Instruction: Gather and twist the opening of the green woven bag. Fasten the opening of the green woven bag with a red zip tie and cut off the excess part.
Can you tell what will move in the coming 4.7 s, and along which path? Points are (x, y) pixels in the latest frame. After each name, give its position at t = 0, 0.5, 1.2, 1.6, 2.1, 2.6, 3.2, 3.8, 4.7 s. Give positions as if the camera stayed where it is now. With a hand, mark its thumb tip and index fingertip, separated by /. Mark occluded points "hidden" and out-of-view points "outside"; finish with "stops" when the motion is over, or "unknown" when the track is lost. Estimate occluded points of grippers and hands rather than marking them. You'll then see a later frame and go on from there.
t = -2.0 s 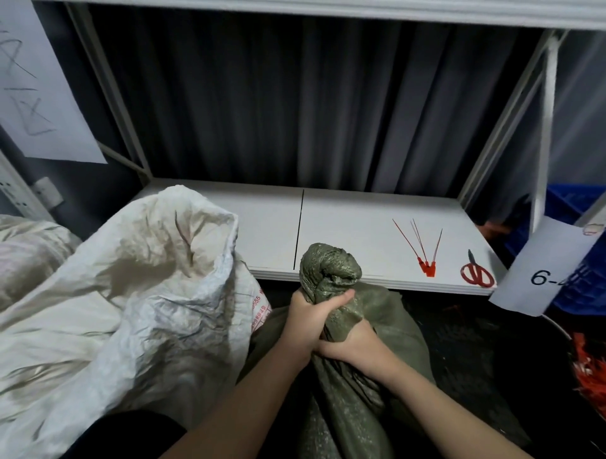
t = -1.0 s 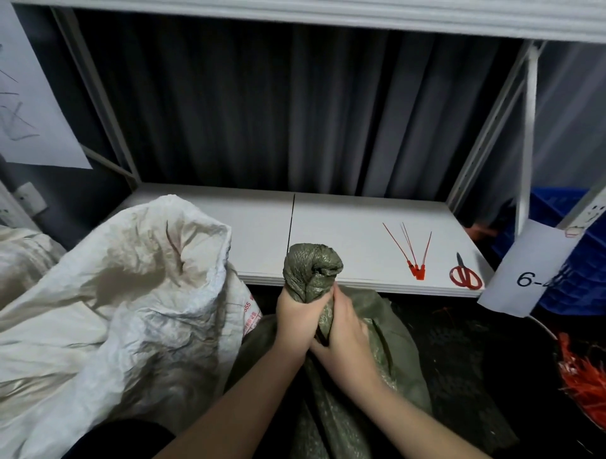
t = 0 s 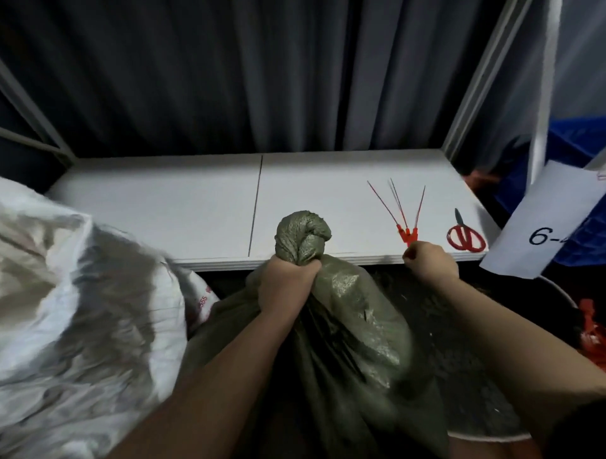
green woven bag: (322, 345) (322, 314) (322, 313) (322, 316) (308, 348) (303, 402) (299, 408) (290, 411) (279, 419)
red zip tie: (399, 226) (398, 224) (397, 235) (405, 217) (330, 232) (321, 284) (333, 297) (302, 299) (297, 297)
left hand: (318, 257)/(301, 259) (325, 255)/(321, 261) (324, 258)/(319, 259) (324, 261)/(318, 262) (310, 267)/(292, 263) (317, 287)/(291, 273) (308, 287)/(264, 274) (295, 282)/(251, 271) (251, 310)/(232, 265)
right hand: (406, 257)/(407, 256) (406, 252)/(398, 229) (412, 260)/(405, 246) (419, 239)/(412, 223) (334, 223)/(341, 227) (337, 263)/(337, 263) (340, 277)/(336, 281) (268, 295)/(298, 259) (290, 285)/(301, 259)

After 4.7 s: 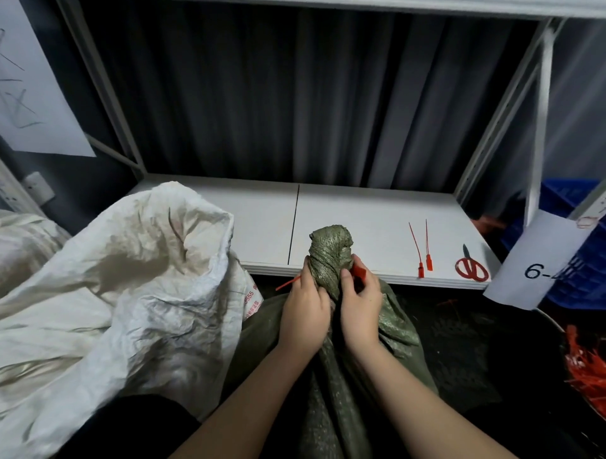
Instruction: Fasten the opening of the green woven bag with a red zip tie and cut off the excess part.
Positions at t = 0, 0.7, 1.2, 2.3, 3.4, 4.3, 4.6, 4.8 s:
red zip tie: (356, 271) (363, 272) (366, 274) (365, 270) stops
left hand: (317, 284)/(305, 254) (316, 296)/(321, 273) (322, 266)/(321, 224) (318, 303)/(322, 289) (331, 289)/(343, 273) (335, 290)/(353, 272) stops
right hand: (344, 270)/(351, 255) (335, 274)/(352, 257) (340, 273)/(350, 260) (379, 269)/(367, 265) (367, 268)/(372, 267) (375, 271)/(367, 268) stops

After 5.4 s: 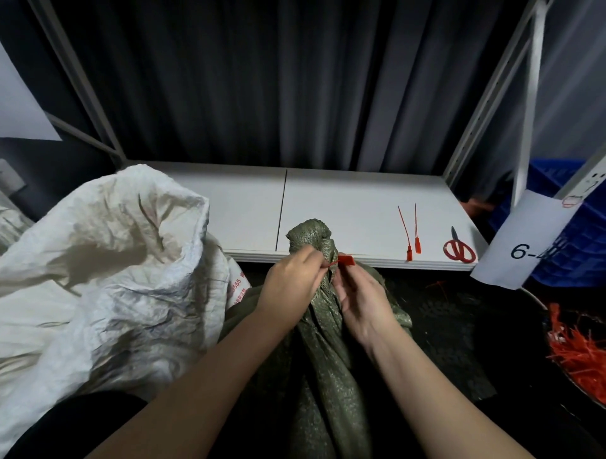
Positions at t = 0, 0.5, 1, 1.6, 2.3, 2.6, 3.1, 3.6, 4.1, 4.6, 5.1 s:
green woven bag: (322, 355) (321, 357) (322, 359) (326, 362) (323, 366) (325, 366) (323, 363) (324, 364) (328, 365) (332, 366) (327, 371)
red zip tie: (343, 260) (330, 267) (330, 271) (322, 274) (305, 282) (305, 278) (311, 280) (305, 280) (310, 281) (314, 281) (308, 284)
left hand: (323, 271)/(318, 270) (324, 268)/(318, 270) (320, 273)/(316, 275) (334, 293)/(316, 272) (309, 280)/(308, 290) (301, 279)/(297, 288) (312, 277)/(306, 288) (316, 279)/(310, 287) (316, 280)/(308, 288) (320, 276)/(311, 286) (319, 282)/(310, 288)
right hand: (341, 261)/(339, 256) (333, 263)/(336, 263) (333, 266)/(334, 274) (327, 268)/(333, 280) (321, 268)/(327, 276) (326, 270)/(329, 281) (329, 270)/(334, 274) (319, 276)/(325, 289) (325, 281)/(330, 300) (329, 274)/(337, 283) (320, 282)/(326, 299)

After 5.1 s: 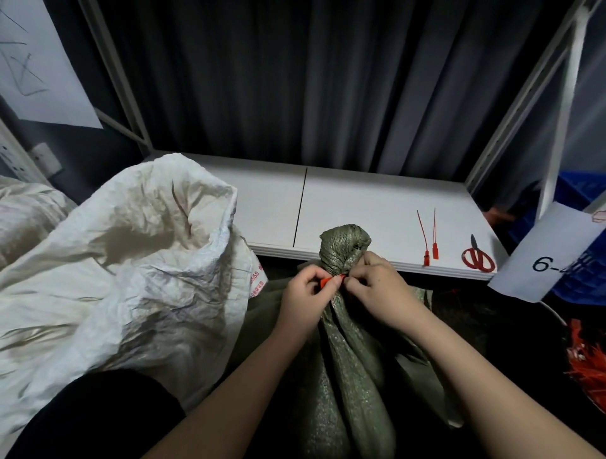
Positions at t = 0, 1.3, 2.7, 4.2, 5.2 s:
green woven bag: (346, 364) (348, 363) (343, 338) (339, 324) (344, 331)
red zip tie: (330, 279) (338, 279) (357, 267) (355, 260) (352, 261)
left hand: (342, 278)/(333, 284) (344, 277)/(338, 283) (367, 266)/(371, 269) (345, 261)/(356, 266) (350, 264)/(360, 266)
right hand: (342, 279)/(347, 295) (351, 271)/(359, 279) (449, 272)/(450, 279) (471, 271)/(476, 266) (467, 260)/(458, 265)

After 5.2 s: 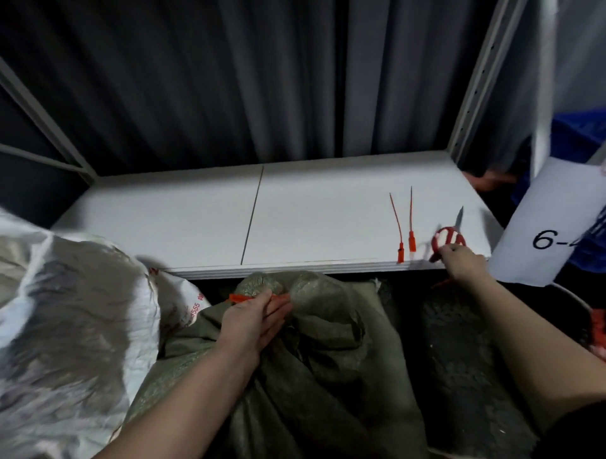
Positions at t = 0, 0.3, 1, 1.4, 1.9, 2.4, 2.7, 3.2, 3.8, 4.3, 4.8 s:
green woven bag: (294, 369) (288, 393) outside outside outside outside outside (337, 399) stops
red zip tie: (248, 298) (241, 303) (208, 363) (202, 381) (207, 383) (205, 390) (200, 385) (208, 357) stops
red-handled scissors: (451, 237) (401, 222) outside outside outside (216, 428) (221, 410) (220, 422) (319, 318) outside outside
left hand: (272, 291)/(286, 292) (265, 310)/(275, 316) (186, 425)/(182, 442) (169, 455)/outside outside outside outside outside outside (543, 355)/(556, 368) outside
right hand: (443, 252)/(435, 258) (397, 204)/(388, 235) outside outside outside (170, 438)/(236, 451) (188, 421)/(232, 438) (181, 443)/(229, 451) (309, 316)/(306, 314) (540, 328)/(541, 325) outside

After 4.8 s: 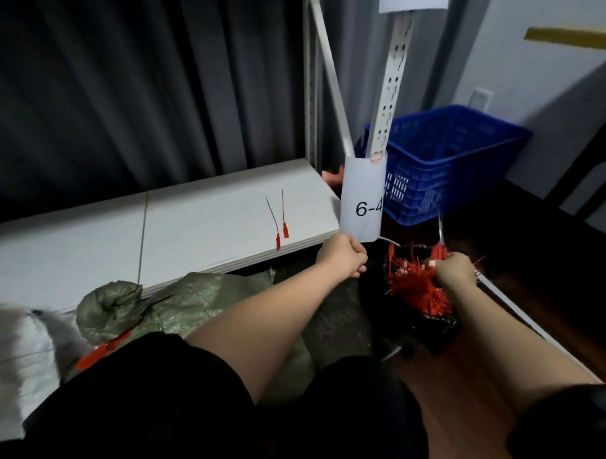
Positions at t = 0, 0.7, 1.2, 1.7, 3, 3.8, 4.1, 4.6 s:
green woven bag: (204, 317) (204, 317) (204, 317) (204, 317) (204, 317) (160, 412) (154, 420) (114, 434)
red zip tie: (104, 350) (104, 350) hidden hidden hidden (123, 348) (151, 345) (143, 295)
red-handled scissors: (440, 248) (351, 221) (236, 202) (266, 198) (308, 225) stops
left hand: (362, 256)/(365, 255) (336, 225)/(333, 238) (228, 224)/(226, 233) (247, 214)/(247, 209) (239, 209)/(243, 213) (121, 382)/(115, 348) (119, 368)/(107, 355) (26, 385)/(31, 368)
right hand: (426, 258)/(434, 267) (348, 215)/(359, 222) (227, 218)/(242, 219) (262, 209)/(274, 215) (258, 246)/(267, 246) (101, 402)/(177, 310) (99, 396)/(185, 320) (120, 315)/(155, 285)

